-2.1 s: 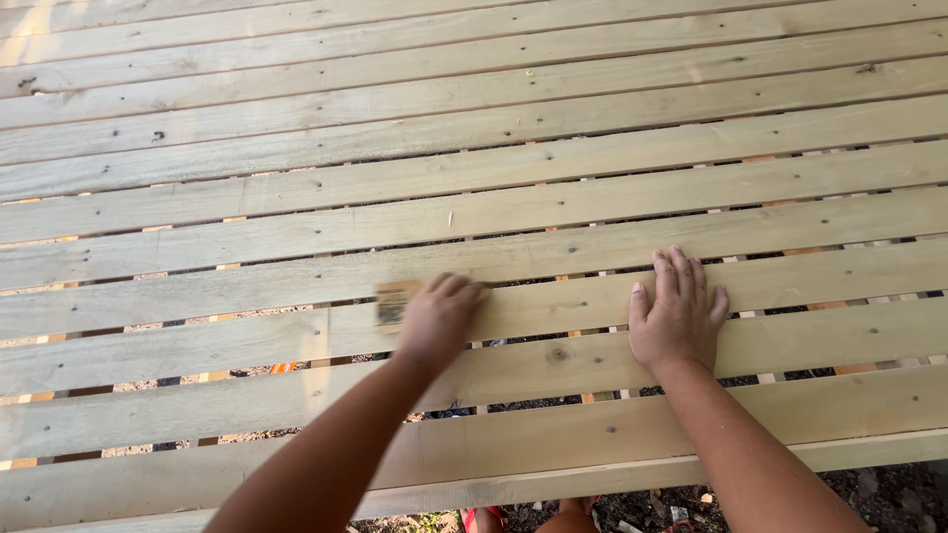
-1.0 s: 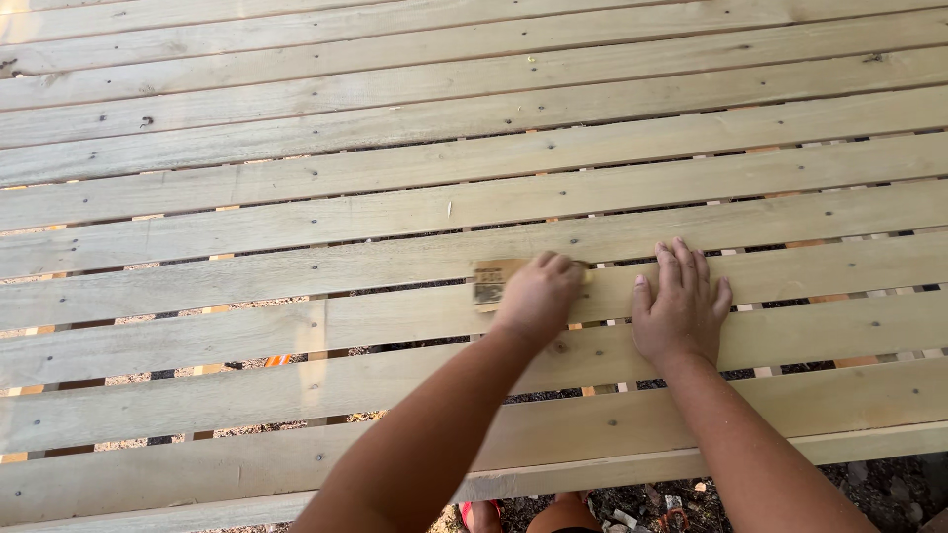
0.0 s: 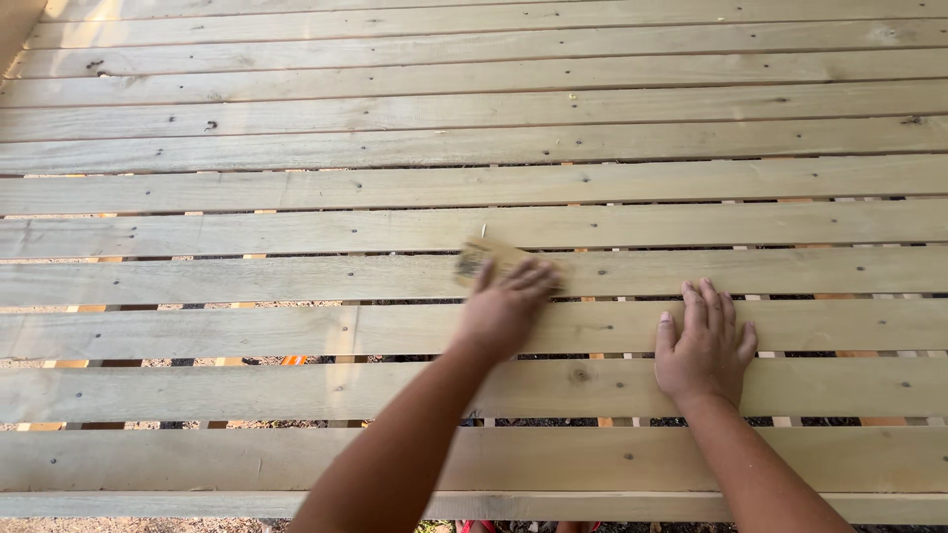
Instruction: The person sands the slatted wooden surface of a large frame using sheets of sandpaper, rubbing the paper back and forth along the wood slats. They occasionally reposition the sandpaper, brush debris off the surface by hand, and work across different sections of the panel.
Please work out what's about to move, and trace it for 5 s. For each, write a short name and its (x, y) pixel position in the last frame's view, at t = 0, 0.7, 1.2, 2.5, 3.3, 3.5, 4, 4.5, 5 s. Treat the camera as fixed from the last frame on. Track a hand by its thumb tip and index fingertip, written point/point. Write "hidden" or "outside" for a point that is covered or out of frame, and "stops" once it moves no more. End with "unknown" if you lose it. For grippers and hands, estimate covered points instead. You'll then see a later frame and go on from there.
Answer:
small folded piece of brown sandpaper: (504, 268) (517, 256) (331, 267) (349, 262) (325, 266) (398, 264) (397, 266) (449, 265) (522, 266)
left hand: (540, 299)/(556, 274) (545, 279)/(566, 255) (377, 260)/(374, 252) (403, 260)/(411, 257) (378, 257)/(384, 254) (436, 267)/(445, 258) (440, 266)/(450, 260) (479, 277)/(492, 267) (554, 274)/(563, 265)

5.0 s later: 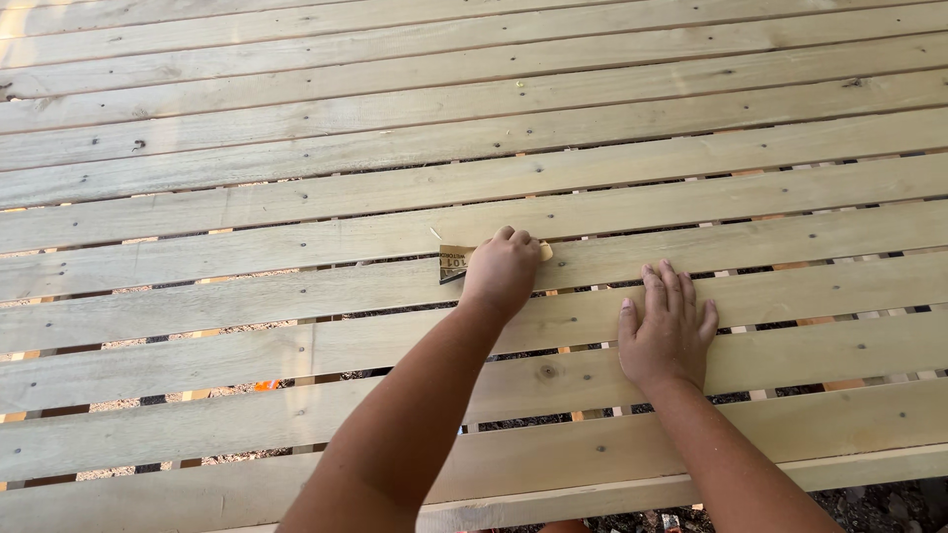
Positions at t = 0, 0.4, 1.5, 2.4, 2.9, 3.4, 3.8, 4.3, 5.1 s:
small folded piece of brown sandpaper: (484, 259) (460, 262) (264, 296) (288, 294) (590, 230) (319, 243) (376, 197) (571, 167) (558, 163)
left hand: (518, 264)/(525, 255) (502, 266)/(509, 258) (322, 288)/(326, 265) (341, 306)/(348, 275) (629, 276)/(646, 245) (369, 246)/(368, 204) (419, 208)/(426, 184) (613, 201)/(621, 179) (591, 192)/(601, 168)
right hand: (629, 304)/(652, 266) (627, 306)/(650, 268) (628, 300)/(651, 263) (627, 300)/(649, 264) (623, 306)/(659, 268) (577, 241)/(596, 197) (575, 243)/(604, 202) (579, 241)/(613, 199) (599, 235)/(636, 195)

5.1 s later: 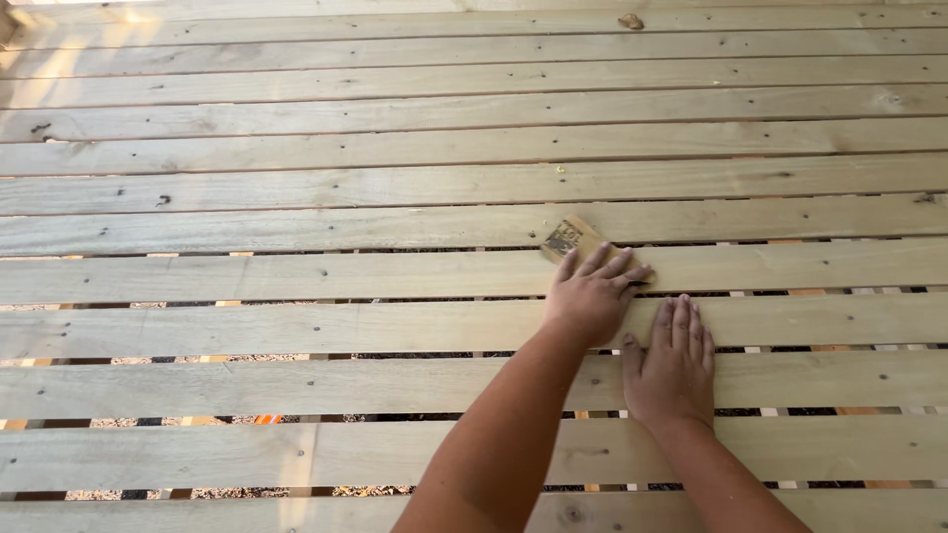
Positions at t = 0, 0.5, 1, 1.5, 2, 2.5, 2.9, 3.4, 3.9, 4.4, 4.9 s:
small folded piece of brown sandpaper: (590, 253) (405, 254) (309, 270) (558, 290) (444, 293) (237, 338) (592, 357) (391, 348) (259, 320) (310, 299) (353, 293)
left hand: (623, 290)/(636, 263) (457, 285)/(465, 242) (368, 276)/(365, 246) (602, 337)/(611, 305) (494, 321)/(504, 285) (294, 331)/(295, 301) (636, 418)/(649, 385) (450, 362)/(450, 326) (313, 295)/(310, 281) (361, 298)/(354, 285) (401, 297)/(405, 288)
right hand: (628, 336)/(672, 297) (630, 333)/(672, 294) (627, 331)/(668, 292) (644, 329)/(674, 291) (647, 323)/(672, 291) (649, 312)/(665, 284) (673, 305)/(664, 277) (648, 346)/(652, 314) (630, 351)/(676, 317) (637, 360)/(689, 325) (628, 361)/(683, 328)

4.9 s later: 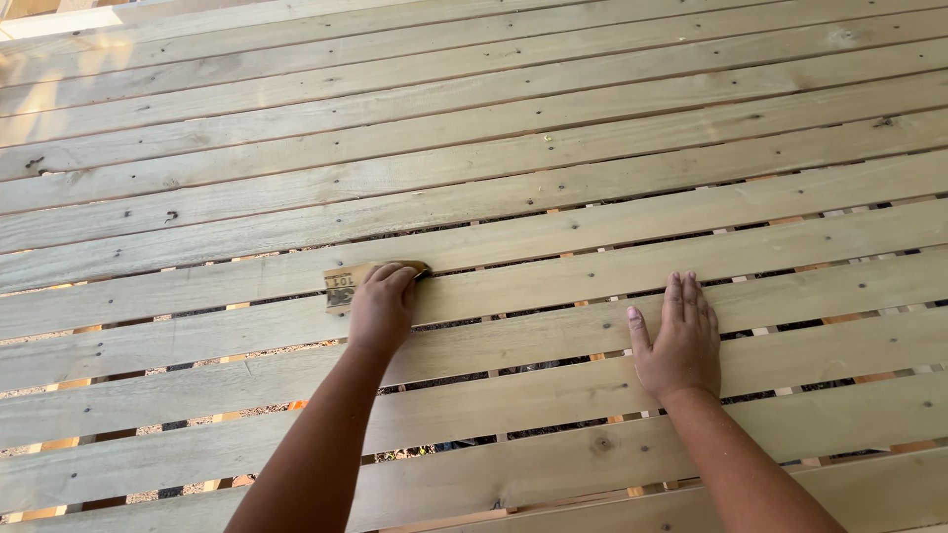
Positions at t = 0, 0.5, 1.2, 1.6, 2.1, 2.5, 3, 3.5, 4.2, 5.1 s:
small folded piece of brown sandpaper: (367, 281) (411, 273) (470, 265) (352, 286) (591, 251) (329, 288) (530, 260) (482, 265) (583, 252) (267, 261)
left hand: (414, 280)/(416, 270) (446, 283)/(458, 269) (503, 278)/(516, 265) (398, 294)/(399, 282) (629, 267)/(634, 263) (366, 297)/(374, 283) (572, 275)/(578, 263) (515, 279)/(526, 267) (622, 278)/(629, 265) (284, 242)/(287, 240)

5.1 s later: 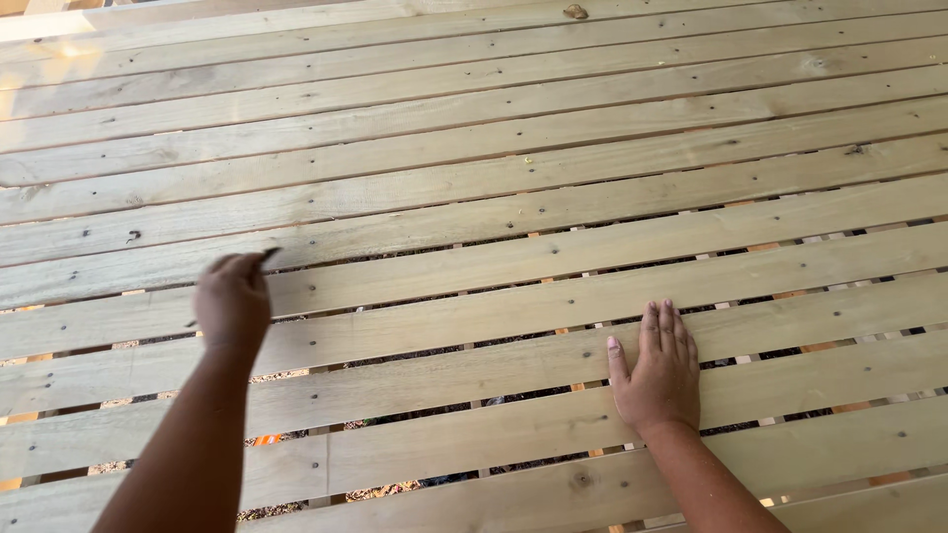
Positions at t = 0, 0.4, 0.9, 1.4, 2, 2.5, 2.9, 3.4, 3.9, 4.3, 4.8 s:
small folded piece of brown sandpaper: (237, 281) (404, 256) (423, 252) (560, 234) (267, 277) (558, 232) (360, 262) (460, 250) (469, 249) (343, 282) (461, 274)
left hand: (255, 262)/(258, 259) (453, 255)/(456, 247) (469, 257)/(469, 250) (597, 243)/(603, 242) (320, 276)/(317, 271) (597, 245)/(603, 242) (408, 266)/(410, 256) (508, 256)/(510, 247) (503, 269)/(510, 256) (394, 296)/(394, 272) (488, 306)/(496, 280)

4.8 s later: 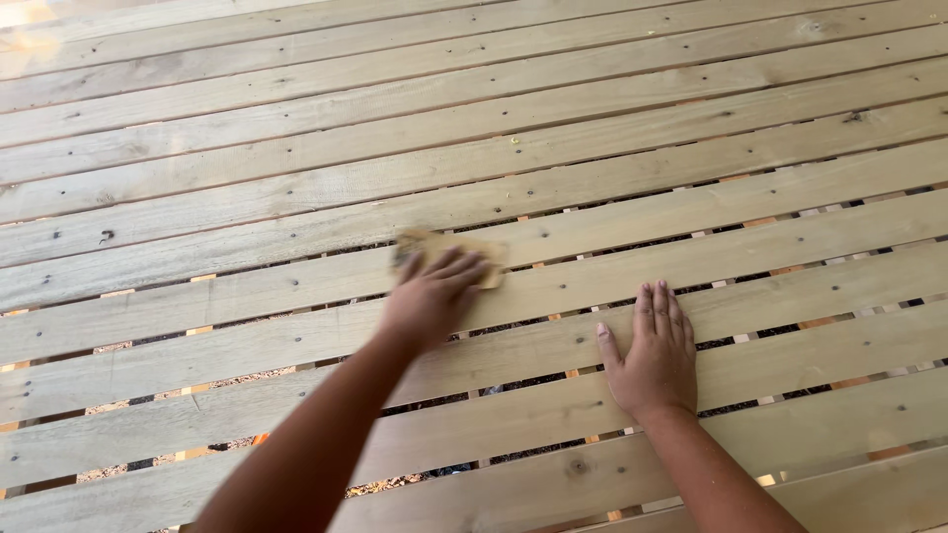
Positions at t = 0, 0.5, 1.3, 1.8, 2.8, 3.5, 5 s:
small folded piece of brown sandpaper: (447, 259) (486, 242) (451, 296) (366, 369) (460, 316) (449, 317) (290, 375)
left hand: (476, 291)/(484, 264) (516, 272)/(525, 250) (480, 334)/(494, 307) (400, 414)/(420, 368) (500, 367)/(504, 325) (492, 370)/(495, 325) (339, 416)/(348, 372)
right hand: (604, 326)/(651, 283) (601, 326)/(650, 283) (593, 321)/(643, 279) (588, 318)/(638, 276) (593, 316)/(643, 274) (590, 318)/(640, 276) (618, 310)/(638, 277)

